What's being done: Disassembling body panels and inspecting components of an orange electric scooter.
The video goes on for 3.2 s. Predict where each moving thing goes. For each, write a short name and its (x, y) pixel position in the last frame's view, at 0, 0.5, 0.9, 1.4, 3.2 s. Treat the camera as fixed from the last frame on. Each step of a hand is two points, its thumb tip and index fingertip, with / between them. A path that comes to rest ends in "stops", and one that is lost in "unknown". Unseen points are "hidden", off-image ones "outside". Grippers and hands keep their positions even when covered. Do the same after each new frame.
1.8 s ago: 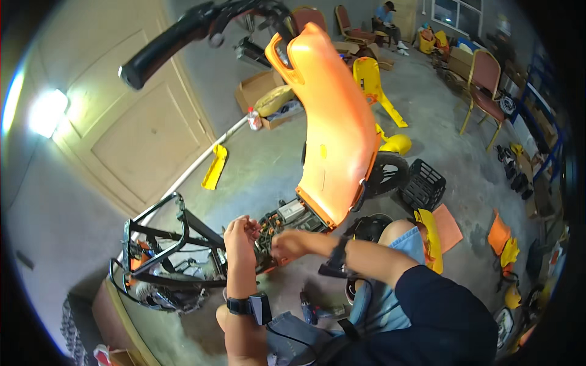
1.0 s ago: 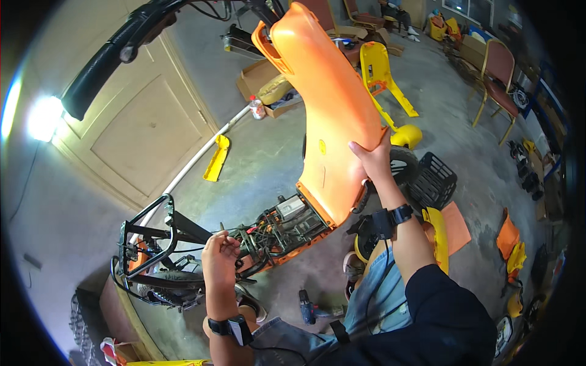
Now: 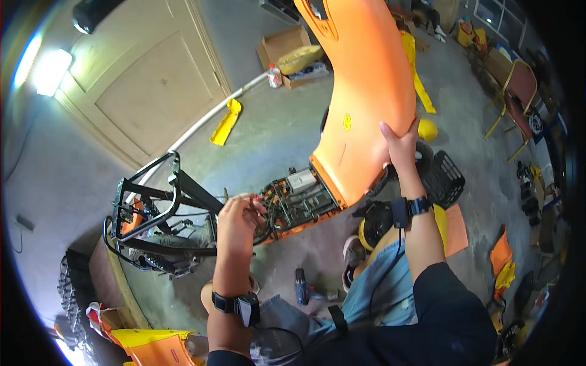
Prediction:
left hand: (243, 199)/(252, 194) (227, 208)/(236, 203) (226, 212)/(234, 207) (213, 211)/(219, 206) outside
right hand: (382, 126)/(405, 112) (383, 123)/(406, 110) (384, 127)/(401, 114) (386, 128)/(397, 121) (385, 108)/(407, 110)

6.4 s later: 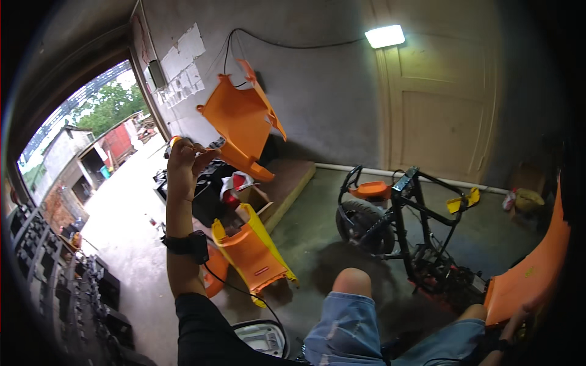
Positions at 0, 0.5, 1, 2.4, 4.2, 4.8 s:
orange plastic inner fender panel: (242, 119) (433, 257) (427, 261) (367, 271) (389, 260) (389, 254)
left hand: (191, 144)/(194, 144) (380, 192)/(384, 188) (379, 218)/(378, 217) (347, 283)/(344, 281) (372, 275)/(372, 278) (368, 262)/(368, 265)
right hand: (525, 299)/(526, 306) (500, 262)/(510, 240) (456, 271)/(461, 263) (450, 214)/(452, 213) (458, 213)/(463, 202) (460, 212)/(463, 202)

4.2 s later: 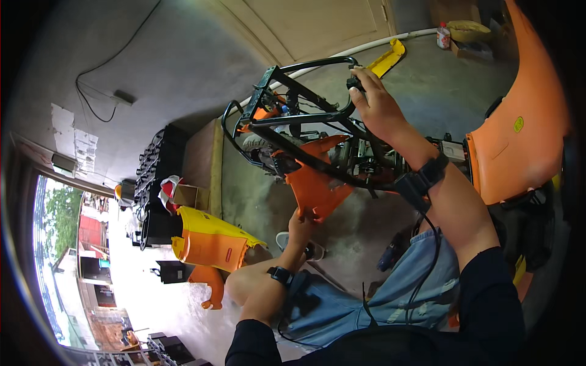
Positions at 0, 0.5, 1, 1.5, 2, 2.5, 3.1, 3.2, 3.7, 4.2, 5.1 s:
orange plastic inner fender panel: (318, 181) (313, 175) (310, 165) (310, 162) (312, 160) (312, 163) (312, 152) (311, 151) (313, 146) (313, 150) (322, 139)
left hand: (309, 208)/(312, 209) (295, 197)/(299, 198) (287, 180)/(286, 175) (294, 150)/(298, 160) (296, 149)/(300, 150) (291, 179)/(295, 180) (285, 158)/(289, 159) (286, 158)/(290, 159) (288, 150)/(293, 153) (288, 157)/(288, 154) (308, 169)/(305, 167)
right hand: (355, 90)/(356, 71) (357, 88)/(357, 70) (362, 88)/(359, 70) (366, 84)/(362, 68) (365, 85)/(361, 68) (359, 88)/(357, 72) (361, 91)/(359, 72) (361, 91)/(359, 71) (362, 88)/(360, 67) (366, 81)/(361, 65) (369, 81)/(364, 63)

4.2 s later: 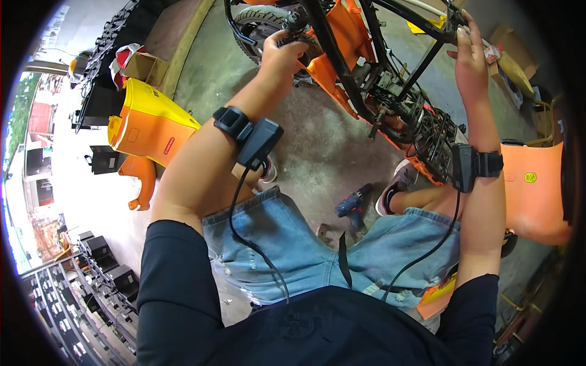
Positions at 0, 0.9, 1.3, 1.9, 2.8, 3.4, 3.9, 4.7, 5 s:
orange plastic inner fender panel: (339, 50) (338, 45) (344, 40) (340, 38) (341, 36) (348, 35) (354, 33) (342, 36) (341, 34)
left hand: (303, 42)/(303, 40) (309, 69)/(306, 66) (320, 56)/(318, 50) (321, 54)/(324, 58) (307, 53)/(314, 60) (308, 50)/(313, 58) (312, 49)/(318, 57) (294, 44)/(305, 57) (294, 44)/(300, 57)

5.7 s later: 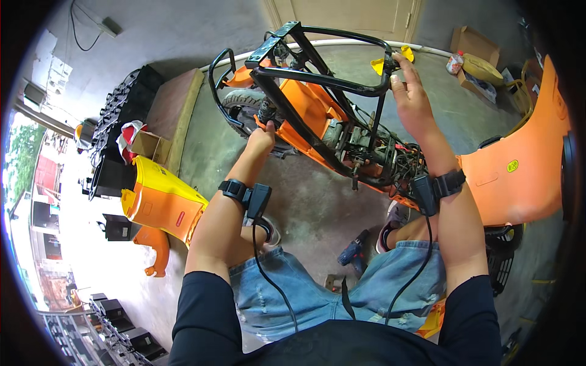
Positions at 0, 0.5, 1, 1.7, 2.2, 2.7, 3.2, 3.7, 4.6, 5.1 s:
orange plastic inner fender panel: (304, 112) (322, 118) stops
left hand: (271, 122)/(270, 138) (258, 99)/(230, 85) (279, 104)/(278, 68) (303, 91)/(298, 62) (307, 90)/(302, 67) (305, 89)/(299, 67) (306, 91)/(300, 68) (308, 88)/(300, 72) (300, 86)/(296, 71) (295, 87)/(294, 71)
right hand: (396, 76)/(396, 56) (396, 76)/(396, 56) (394, 81)/(397, 58) (405, 103)/(417, 82) (380, 100)/(392, 79) (369, 97)/(378, 82) (370, 95)/(378, 86) (367, 97)/(381, 88) (461, 127)/(473, 115) (464, 179)/(462, 172)

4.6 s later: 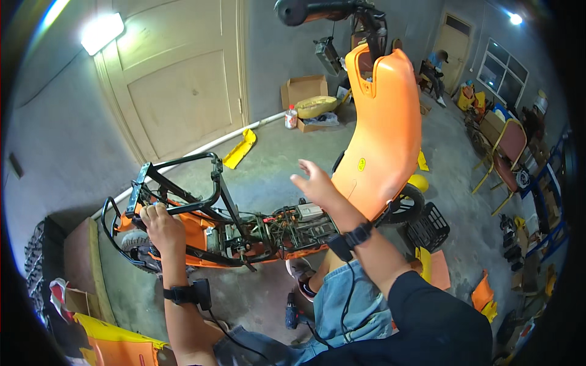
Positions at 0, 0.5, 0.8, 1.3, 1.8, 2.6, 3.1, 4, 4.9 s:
blue cordless drill: (293, 314) (293, 314) (293, 314) (293, 314) (293, 314) (293, 314) (293, 314) (299, 322) (272, 288)
left hand: (168, 217)/(161, 206) (165, 218)/(159, 207) (167, 220)/(158, 206) (167, 224)/(154, 202) (172, 221)/(159, 202) (171, 220)/(159, 201) (173, 218)/(160, 200) (187, 219)/(168, 200) (200, 245)/(197, 239)
right hand: (292, 177)/(300, 161) (322, 207)/(321, 203) (323, 212)/(322, 207) (325, 217)/(324, 209) (325, 234)/(324, 226) (327, 250)/(326, 243) (309, 272)/(309, 263) (299, 327)/(296, 300) (276, 302)/(259, 265)

